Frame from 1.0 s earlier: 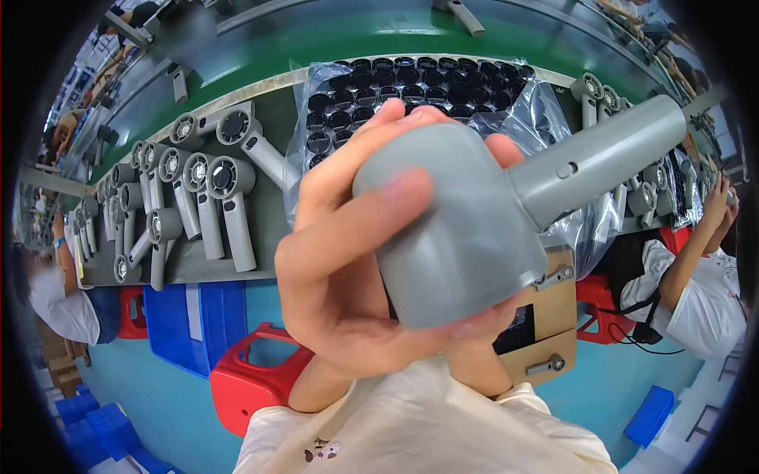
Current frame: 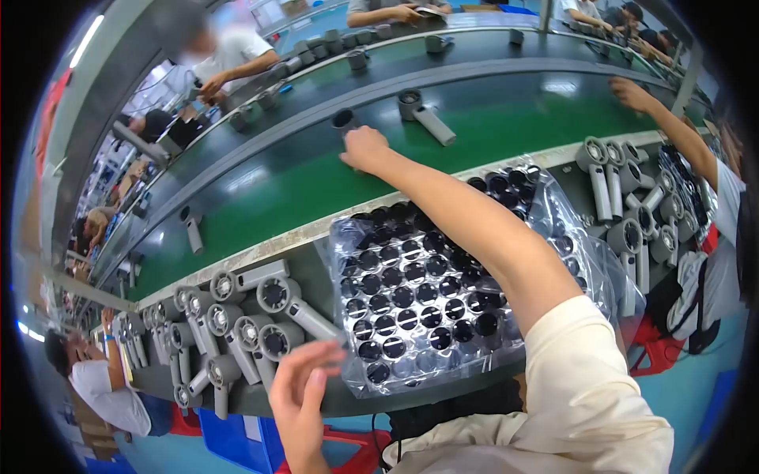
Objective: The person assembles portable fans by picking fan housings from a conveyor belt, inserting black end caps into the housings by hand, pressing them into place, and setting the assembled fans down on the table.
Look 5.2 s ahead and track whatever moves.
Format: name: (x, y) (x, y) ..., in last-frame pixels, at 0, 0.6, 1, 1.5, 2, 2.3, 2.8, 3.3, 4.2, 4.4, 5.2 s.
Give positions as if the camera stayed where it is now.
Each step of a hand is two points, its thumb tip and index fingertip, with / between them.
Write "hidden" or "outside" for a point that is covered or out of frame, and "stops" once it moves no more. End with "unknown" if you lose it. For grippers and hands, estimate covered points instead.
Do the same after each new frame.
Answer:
gray handheld fan with black cap: (349, 128) (288, 156) stops
gray handheld fan housing: (421, 114) (430, 105) (536, 353) (500, 441) (479, 438) (465, 448) (441, 473) (490, 472) (401, 472) (396, 472) (393, 458)
left hand: (315, 378)/(314, 354) (310, 378)/(331, 391) (356, 301)/(382, 249) (420, 388)/(435, 366) (404, 383)/(432, 371) (422, 383)/(459, 366) (421, 414)/(453, 377) (418, 411)/(446, 374) (371, 414)/(415, 378) (373, 416)/(414, 382) (366, 414)/(395, 393)
right hand: (342, 159)/(354, 149) (403, 123)/(405, 118) (460, 381)/(472, 350) (584, 214)/(580, 210) (589, 199)/(583, 194) (560, 351)/(565, 336) (476, 401)/(471, 407) (483, 403)/(491, 392) (464, 456)/(443, 454) (458, 454)/(441, 455) (433, 432)/(436, 422)

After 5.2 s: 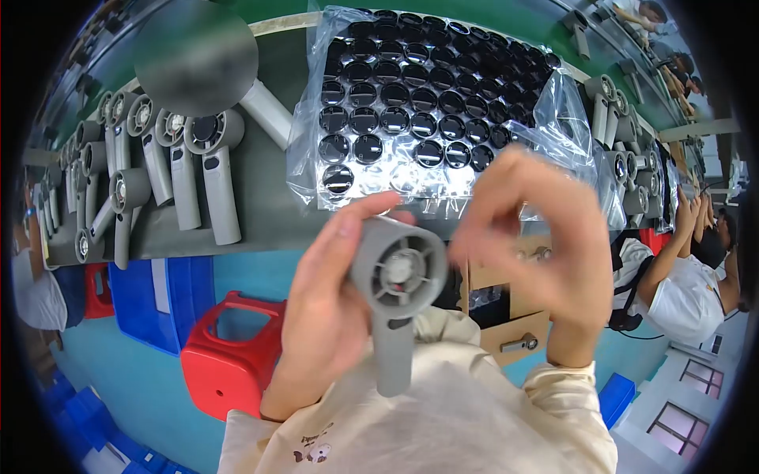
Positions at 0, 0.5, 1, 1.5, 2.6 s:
gray handheld fan housing: (397, 290) (372, 246) (430, 240) (457, 240) (449, 243)
round black end cap: (428, 153) (430, 156) (532, 216) (532, 254) (515, 268)
left hand: (336, 215)/(382, 194) (317, 178)/(355, 153) (334, 148)/(406, 143) (286, 182)/(422, 146) (350, 213)/(405, 150)
right hand: (462, 248)/(475, 226) (445, 159)/(461, 147) (516, 260)/(548, 178) (502, 315)/(570, 212) (499, 348)/(528, 213)

